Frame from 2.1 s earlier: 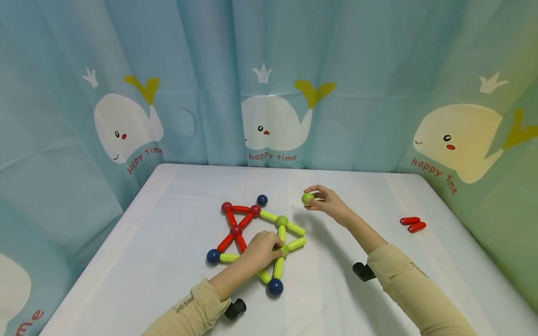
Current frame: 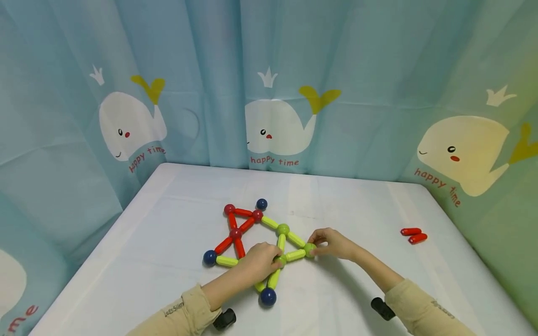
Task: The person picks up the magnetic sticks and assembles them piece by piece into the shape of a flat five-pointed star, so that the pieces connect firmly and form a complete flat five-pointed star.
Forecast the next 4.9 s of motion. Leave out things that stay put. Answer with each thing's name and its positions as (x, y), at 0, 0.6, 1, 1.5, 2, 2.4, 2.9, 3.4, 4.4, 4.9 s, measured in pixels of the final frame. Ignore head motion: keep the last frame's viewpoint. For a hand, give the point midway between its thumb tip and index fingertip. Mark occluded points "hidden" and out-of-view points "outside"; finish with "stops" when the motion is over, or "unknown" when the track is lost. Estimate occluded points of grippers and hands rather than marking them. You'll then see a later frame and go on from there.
magnetic stick star assembly: (256, 249) (254, 251) (252, 252) (244, 255) (236, 252) (234, 248) (236, 243) stops
green magnetic ball: (310, 250) (307, 273) (296, 286) (275, 302) (247, 307) (244, 302) (247, 296) stops
red magnetic stick: (418, 239) (418, 239) (418, 239) (418, 239) (418, 239) (417, 239) (405, 237) (363, 231) (301, 243) (282, 250)
left hand: (292, 266) (285, 276) (272, 282) (253, 287) (233, 282) (232, 276) (241, 268) (262, 256) (272, 256) (272, 257)
right hand: (319, 251) (328, 256) (367, 229) (403, 229) (426, 239) (429, 240) (417, 241) (375, 235) (313, 247) (293, 254)

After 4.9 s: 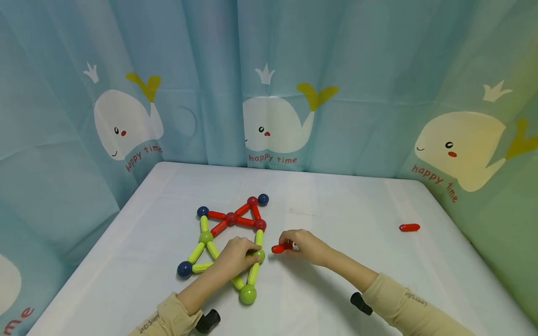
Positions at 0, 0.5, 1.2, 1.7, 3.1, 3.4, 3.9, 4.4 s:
right hand: (293, 251) (287, 255) (288, 253) (307, 239) (404, 226) (413, 227) (413, 228) (415, 231)

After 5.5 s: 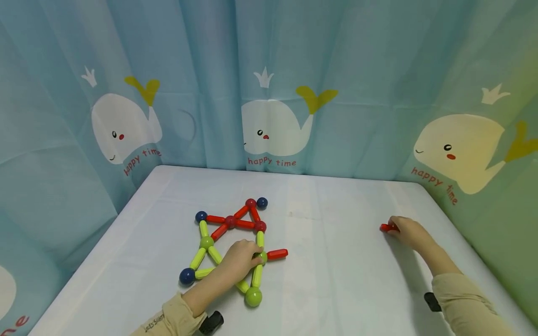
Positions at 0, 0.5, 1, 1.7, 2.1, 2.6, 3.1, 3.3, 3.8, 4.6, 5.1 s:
red magnetic stick: (389, 228) (352, 217) (323, 220) (282, 225) (274, 229) stops
right hand: (400, 232) (361, 221) (331, 222) (292, 228) (284, 231) (287, 230) (294, 254) (294, 254) (291, 233) (288, 235) (287, 218)

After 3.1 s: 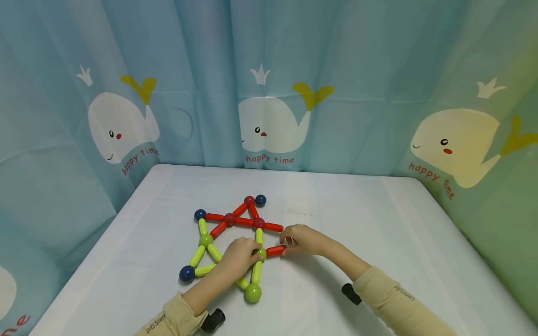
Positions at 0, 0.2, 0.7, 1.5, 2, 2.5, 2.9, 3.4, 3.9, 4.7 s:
dark blue magnetic ball: (261, 201) (261, 201) (261, 201) (261, 201) (261, 201) (261, 201) (260, 200) (268, 201) (273, 203) (287, 220)
right hand: (293, 250) (292, 250) (290, 230) (287, 232) (285, 215) (274, 201) (270, 200) (275, 204) (280, 205) (295, 221)

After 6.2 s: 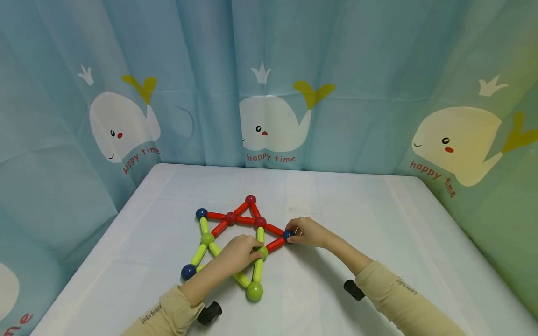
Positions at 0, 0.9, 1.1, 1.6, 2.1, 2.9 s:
magnetic stick star assembly: (237, 241) (280, 238) (283, 237) (283, 236) (288, 232) (289, 223)
green magnetic ball: (254, 291) (309, 286) (311, 284) (312, 283) (321, 277) (321, 262)
red magnetic stick: (276, 245) (318, 239) (320, 239) (319, 238) (325, 232) (324, 222)
red magnetic stick: (274, 230) (313, 224) (315, 224) (314, 224) (318, 218) (318, 210)
dark blue magnetic ball: (288, 235) (328, 230) (331, 229) (329, 228) (334, 223) (332, 213)
left hand: (274, 251) (260, 238) (264, 237) (267, 235) (271, 231) (269, 220)
right hand: (298, 238) (336, 231) (337, 230) (337, 230) (343, 223) (343, 213)

